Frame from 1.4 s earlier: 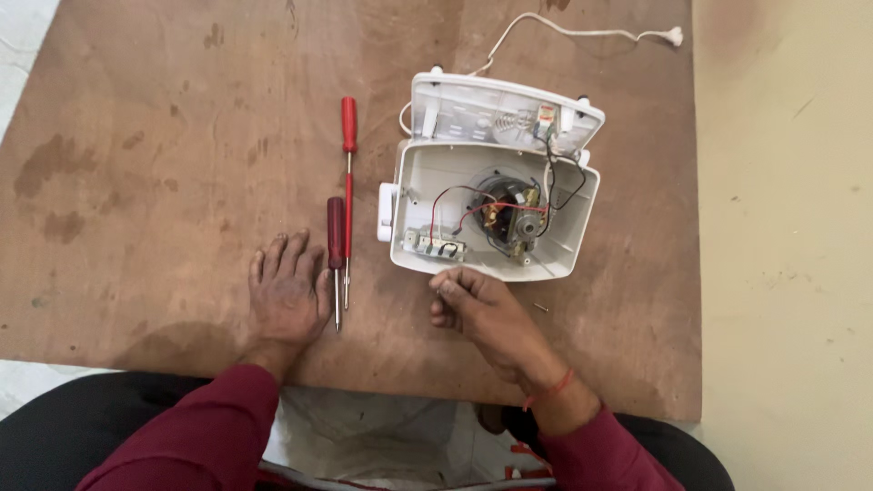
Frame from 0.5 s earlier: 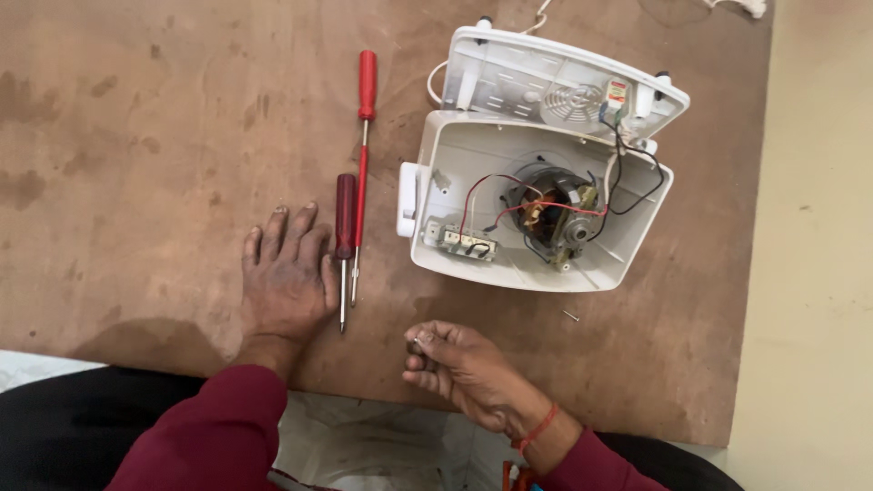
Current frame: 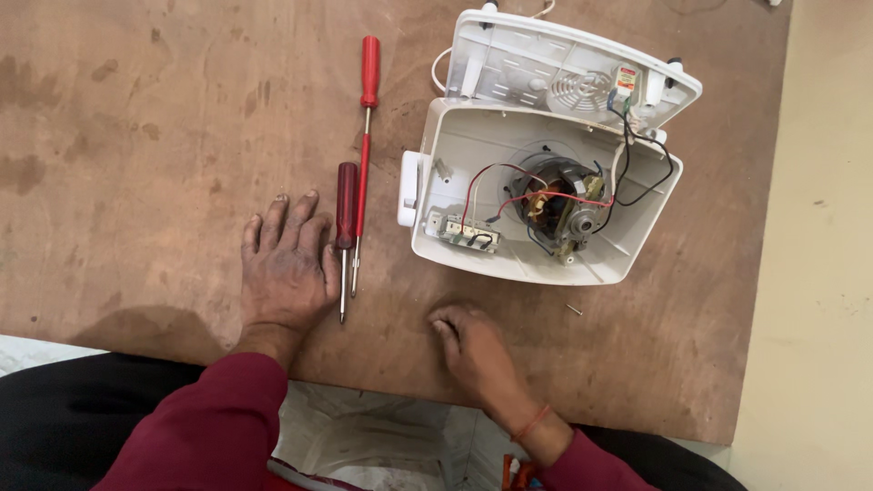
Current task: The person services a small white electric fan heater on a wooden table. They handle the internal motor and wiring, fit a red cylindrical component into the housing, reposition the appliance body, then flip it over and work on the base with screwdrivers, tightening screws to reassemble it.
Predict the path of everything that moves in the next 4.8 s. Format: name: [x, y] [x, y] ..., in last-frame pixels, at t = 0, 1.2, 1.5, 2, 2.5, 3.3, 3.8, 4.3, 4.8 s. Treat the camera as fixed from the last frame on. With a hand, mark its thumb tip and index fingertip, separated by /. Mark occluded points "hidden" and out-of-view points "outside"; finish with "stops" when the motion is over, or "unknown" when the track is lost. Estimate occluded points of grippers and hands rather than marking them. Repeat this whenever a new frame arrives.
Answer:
small metal screw: hidden hidden hidden hidden hidden hidden [419, 338] [367, 277] hidden
left hand: [330, 249]/[326, 220] [340, 254]/[336, 222] [342, 256]/[336, 223] [346, 255]/[342, 224] [346, 257]/[341, 227] [346, 261]/[341, 231] [318, 268]/[314, 235] [248, 282]/[243, 247] [234, 280]/[226, 241]
right hand: [438, 323]/[435, 319] [442, 344]/[447, 334] [445, 347]/[446, 339] [448, 344]/[454, 335] [461, 353]/[454, 342] [448, 346]/[447, 333] [427, 339]/[417, 333] [379, 290]/[375, 280] [343, 254]/[344, 242]

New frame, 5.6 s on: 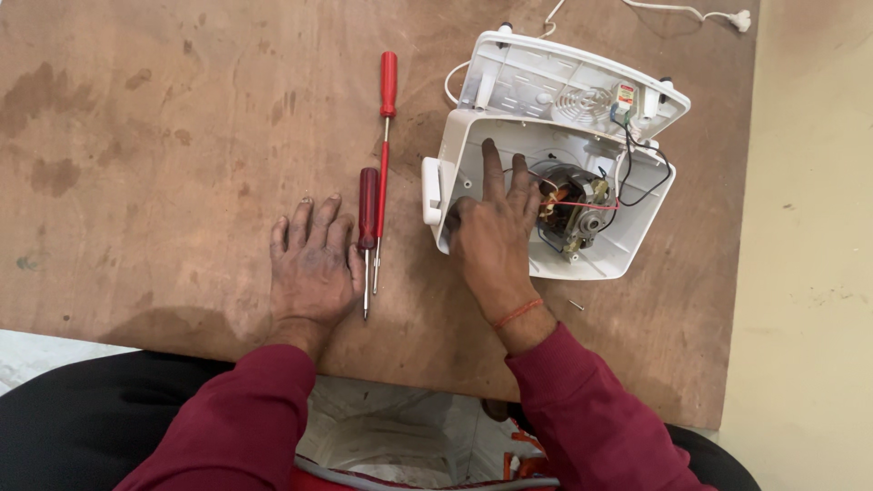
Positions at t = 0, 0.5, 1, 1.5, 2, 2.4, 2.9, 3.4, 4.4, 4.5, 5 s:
right hand: [457, 225]/[464, 218] [460, 224]/[461, 219] [464, 223]/[471, 214] [465, 219]/[463, 212] [469, 206]/[470, 202] [470, 211]/[478, 210] [461, 219]/[470, 215] [464, 219]/[472, 217] [471, 224]/[466, 222] [468, 224]/[469, 220] [468, 219]/[475, 217]

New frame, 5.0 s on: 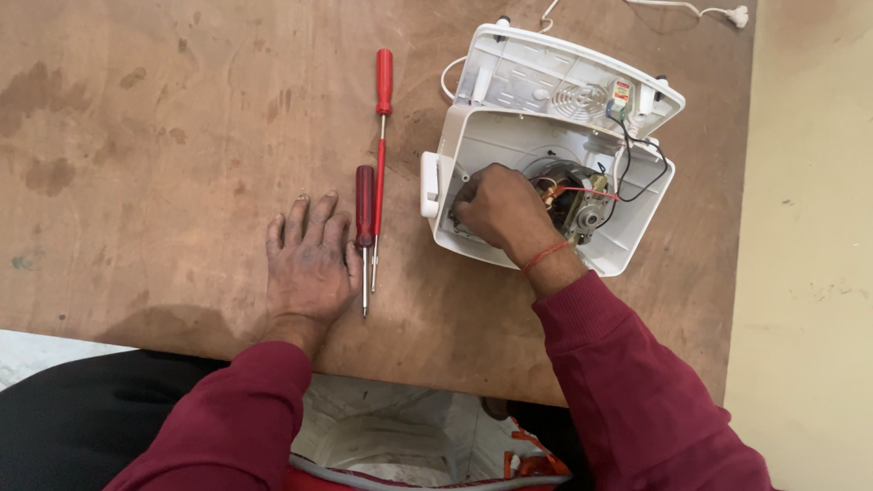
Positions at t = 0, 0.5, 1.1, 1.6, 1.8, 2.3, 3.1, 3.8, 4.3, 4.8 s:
white appliance housing with motor: [548, 190] [548, 190] [548, 190] [548, 190] [548, 190] [548, 190] [596, 182] [587, 164] [586, 171] [571, 191]
white vented base cover: [569, 80] [569, 80] [569, 80] [569, 80] [569, 80] [569, 80] [638, 78] [628, 61] [669, 85] [667, 123]
left hand: [350, 248]/[342, 217] [349, 246]/[341, 215] [349, 245]/[341, 214] [350, 246]/[342, 214] [350, 247]/[343, 214] [373, 247]/[372, 221] [600, 136]/[560, 126] [615, 118]/[581, 81] [650, 155]/[649, 76] [607, 192]/[626, 105]
right hand: [461, 205]/[468, 203] [463, 205]/[462, 203] [460, 210]/[467, 205] [470, 196]/[470, 194] [495, 179]/[489, 173] [548, 302]/[548, 280] [728, 184]/[725, 176] [688, 151]/[667, 152] [668, 174]/[664, 164] [669, 204]/[652, 206]

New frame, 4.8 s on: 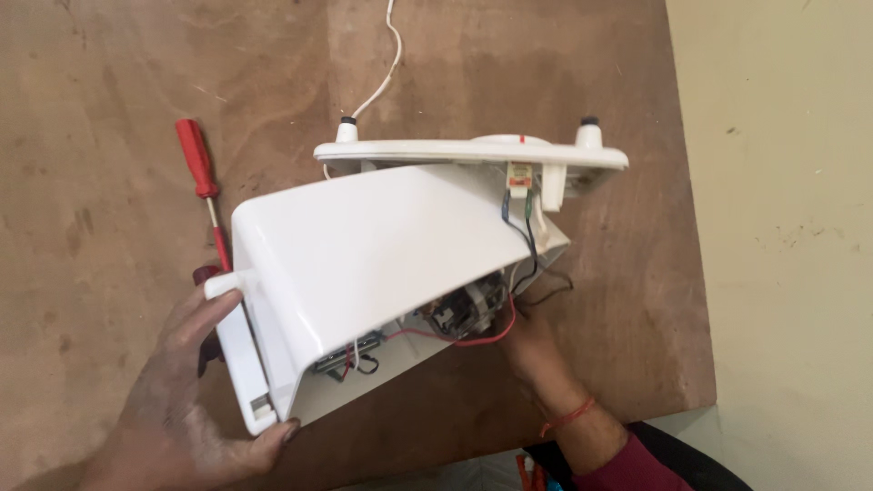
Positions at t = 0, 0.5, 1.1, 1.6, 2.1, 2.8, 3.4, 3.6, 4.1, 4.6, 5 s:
white appliance housing with motor: [389, 280] [427, 318] [393, 299] [378, 313] [373, 332] [369, 349] [372, 350] [371, 352] [366, 351] stops
white vented base cover: [472, 161] [531, 191] [508, 196] [472, 193] [467, 209] [467, 226] [470, 230] [470, 232] [464, 232] [460, 237] [459, 237]
left hand: [284, 422]/[228, 293] [360, 431]/[346, 336] [306, 456]/[253, 323] [283, 473]/[221, 355] outside/[189, 397] outside/[169, 435] outside/[185, 436] outside/[191, 438] outside/[186, 441] outside/[177, 449] outside/[175, 447]
right hand: [494, 291]/[485, 286] [484, 304]/[482, 289] [493, 320]/[487, 315] outside/[435, 452] outside/[371, 408] outside/[358, 439] outside/[376, 454] outside/[381, 448] outside/[371, 437] [371, 487]/[364, 434] [371, 483]/[369, 424]

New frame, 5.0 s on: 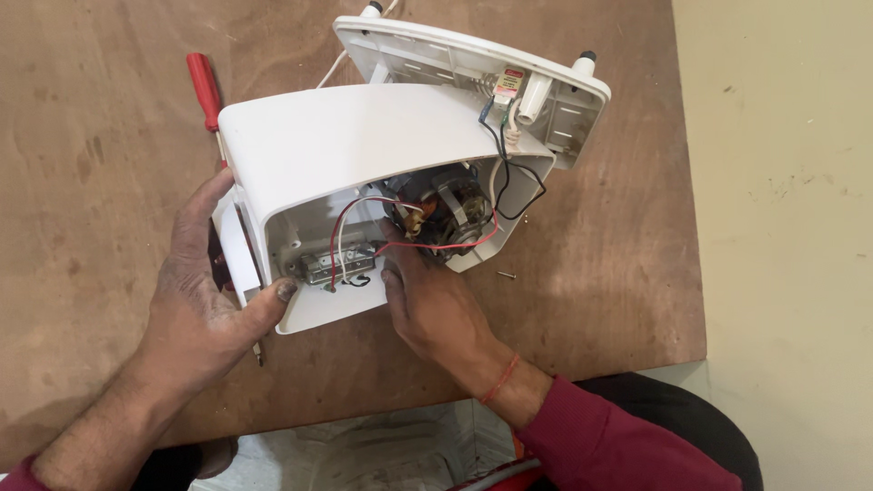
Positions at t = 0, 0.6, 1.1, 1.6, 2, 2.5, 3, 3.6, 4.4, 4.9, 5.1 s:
white appliance housing with motor: [379, 205] [375, 208] [377, 201] [377, 203] [377, 206] [384, 217] [376, 245] [387, 246] [360, 284] [370, 268] [376, 262]
white vented base cover: [473, 79] [470, 80] [471, 74] [470, 78] [469, 80] [474, 96] [455, 119] [447, 116] [407, 151] [417, 134] [421, 129]
small metal screw: hidden hidden hidden [357, 280] [341, 305] [342, 317] [291, 345] [285, 334] hidden hidden hidden
left hand: [291, 286]/[230, 176] [286, 290]/[226, 180] [289, 281]/[230, 171] [290, 282]/[229, 173] [286, 286]/[227, 176] [289, 284]/[230, 185] [271, 303]/[212, 221] [270, 294]/[229, 222] [260, 386]/[193, 258] [280, 375]/[201, 268] [279, 355]/[208, 273]
right hand: [390, 276]/[390, 228] [393, 282]/[374, 227] [395, 303]/[382, 246] [380, 321]/[360, 282] [380, 332]/[346, 306] [350, 327]/[347, 317] [303, 345]/[282, 330] [303, 338]/[291, 328] [326, 348]/[320, 336] [317, 342]/[318, 335] [326, 334]/[323, 334]

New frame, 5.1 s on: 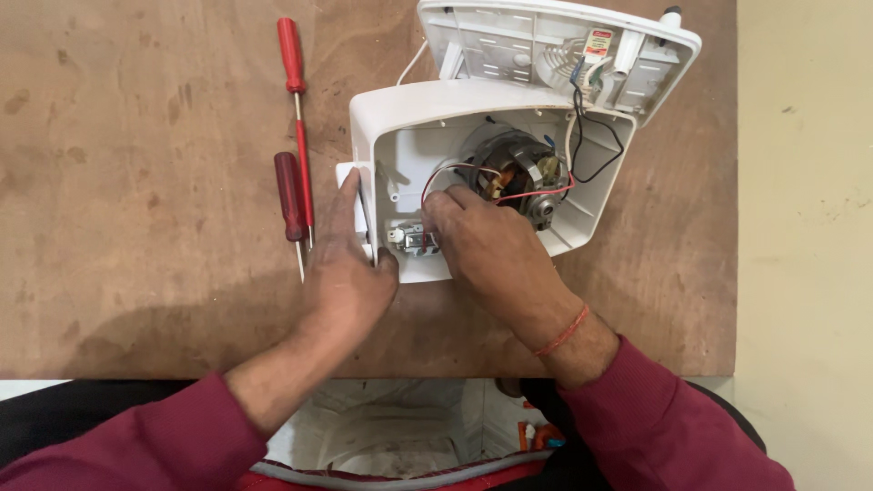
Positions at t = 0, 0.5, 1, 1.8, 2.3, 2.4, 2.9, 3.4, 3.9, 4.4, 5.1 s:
white appliance housing with motor: [486, 179] [514, 184] [508, 185] [492, 169] [436, 207] [408, 225] [329, 238] [348, 215] stops
white vented base cover: [559, 53] [580, 53] [564, 53] [510, 41] [442, 71] [412, 80] [332, 83] [357, 79] stops
left hand: [387, 252]/[345, 166] [418, 253]/[377, 187] [407, 243]/[374, 192] [387, 228]/[356, 170] [320, 288]/[299, 210] [296, 309]/[277, 221] [227, 333]/[219, 236] [243, 307]/[232, 218] [237, 313]/[224, 221] [238, 312]/[231, 222] [245, 313]/[229, 220]
right hand: [445, 227]/[442, 227] [475, 234]/[466, 232] [447, 231]/[449, 231] [420, 228]/[424, 218] [337, 267]/[340, 258] [314, 283]/[314, 270] [243, 279]/[246, 277] [276, 240]/[279, 237] [272, 245]/[280, 242] [281, 238]/[289, 236] [274, 232]/[283, 232]

